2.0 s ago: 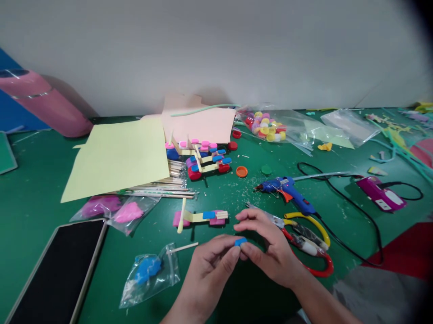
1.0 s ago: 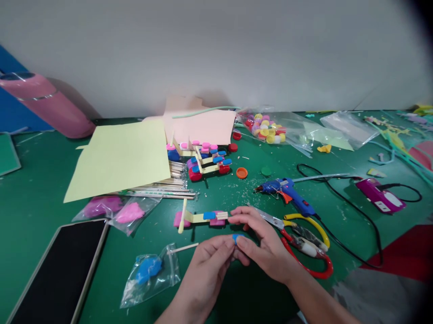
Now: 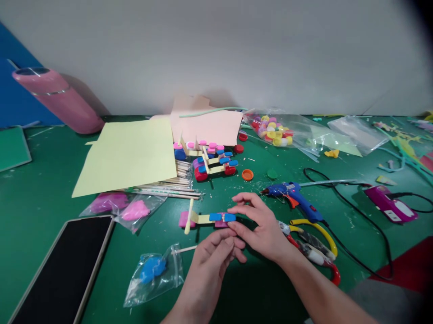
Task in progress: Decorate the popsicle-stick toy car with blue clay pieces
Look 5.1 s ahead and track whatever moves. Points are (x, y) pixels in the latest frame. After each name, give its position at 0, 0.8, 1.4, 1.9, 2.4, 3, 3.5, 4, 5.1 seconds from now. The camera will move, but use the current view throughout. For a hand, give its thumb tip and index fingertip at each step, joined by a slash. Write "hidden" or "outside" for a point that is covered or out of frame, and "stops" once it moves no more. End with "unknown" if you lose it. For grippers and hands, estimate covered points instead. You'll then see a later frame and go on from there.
left hand: (234, 236)/(241, 235) (234, 237)/(236, 232) (238, 254)/(245, 238) (233, 246)/(232, 212) (229, 245)/(233, 215) (231, 246)/(227, 215) (231, 246)/(228, 215) (231, 245)/(235, 217) (230, 247)/(232, 217)
right hand: (234, 224)/(227, 213) (233, 223)/(226, 212) (232, 223)/(227, 207) (234, 224)/(229, 209) (239, 224)/(232, 208) (237, 214)/(230, 210) (239, 211)/(231, 204) (245, 241)/(238, 218) (240, 245)/(235, 216)

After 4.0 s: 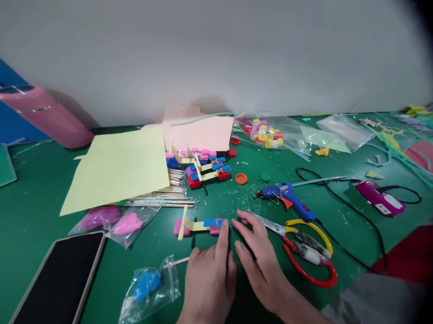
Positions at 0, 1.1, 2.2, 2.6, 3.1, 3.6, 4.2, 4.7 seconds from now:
left hand: (227, 253)/(229, 223) (227, 254)/(227, 224) (221, 252)/(225, 263) (224, 250)/(225, 225) (223, 248)/(223, 221) (223, 245)/(226, 221) (219, 250)/(222, 241) (217, 245)/(201, 224)
right hand: (241, 248)/(232, 224) (236, 251)/(229, 223) (218, 234)/(215, 216) (221, 231)/(215, 217) (222, 232)/(215, 215) (225, 230)/(215, 216) (220, 232)/(217, 217) (224, 229)/(218, 216)

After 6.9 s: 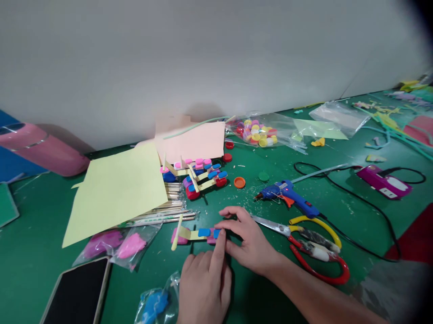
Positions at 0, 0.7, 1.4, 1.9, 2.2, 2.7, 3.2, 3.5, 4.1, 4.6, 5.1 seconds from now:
left hand: (221, 261)/(224, 232) (221, 263)/(228, 233) (221, 263)/(221, 233) (222, 261)/(224, 229) (220, 262)/(216, 232) (220, 261)/(219, 230) (223, 263)/(229, 232) (223, 263)/(225, 231) (221, 270)/(220, 237) (223, 274)/(230, 244) (223, 278)/(228, 264)

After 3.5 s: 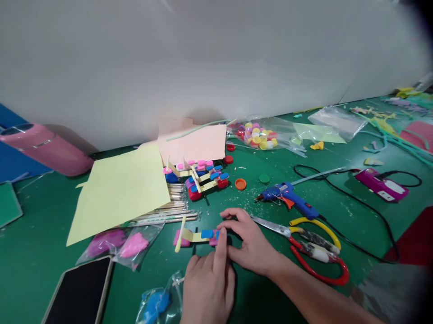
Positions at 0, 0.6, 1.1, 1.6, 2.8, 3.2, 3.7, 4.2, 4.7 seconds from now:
left hand: (225, 263)/(227, 230) (222, 269)/(222, 237) (225, 274)/(232, 243) (225, 277)/(230, 263) (219, 268)/(222, 250) (219, 269)/(222, 251) (220, 269)/(222, 251) (221, 268)/(221, 245) (220, 267)/(222, 245)

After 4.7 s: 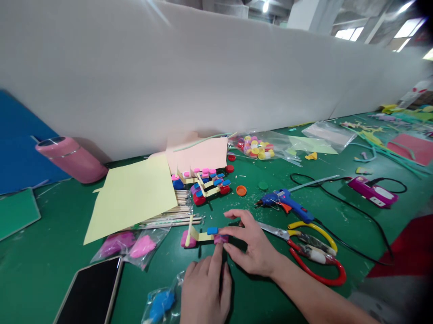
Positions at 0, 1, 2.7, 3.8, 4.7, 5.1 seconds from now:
clear bag of blue clay: (162, 304) (162, 304) (162, 304) (162, 304) (173, 301) (187, 294)
left hand: (224, 266)/(225, 244) (233, 272)/(230, 295) unknown
right hand: (229, 246)/(219, 232) (258, 215)/(252, 217) (227, 246)/(222, 217) (242, 243)/(232, 219) (194, 303)/(186, 294) (197, 292)/(195, 293)

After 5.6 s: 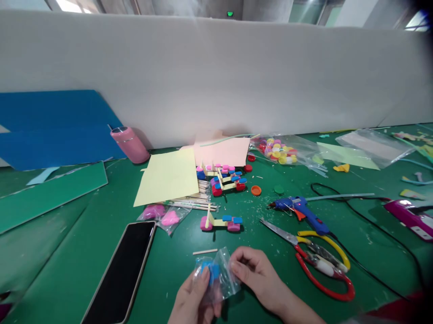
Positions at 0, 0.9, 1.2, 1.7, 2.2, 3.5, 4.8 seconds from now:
clear bag of blue clay: (216, 274) (216, 272) (217, 273) (218, 272) (222, 273) (223, 283) (225, 283)
right hand: (230, 266)/(232, 275) (231, 267)/(234, 269) (232, 274)/(222, 275) (230, 272)/(223, 285) (231, 266)/(227, 273) (227, 296)/(221, 276) (227, 294)/(222, 278)

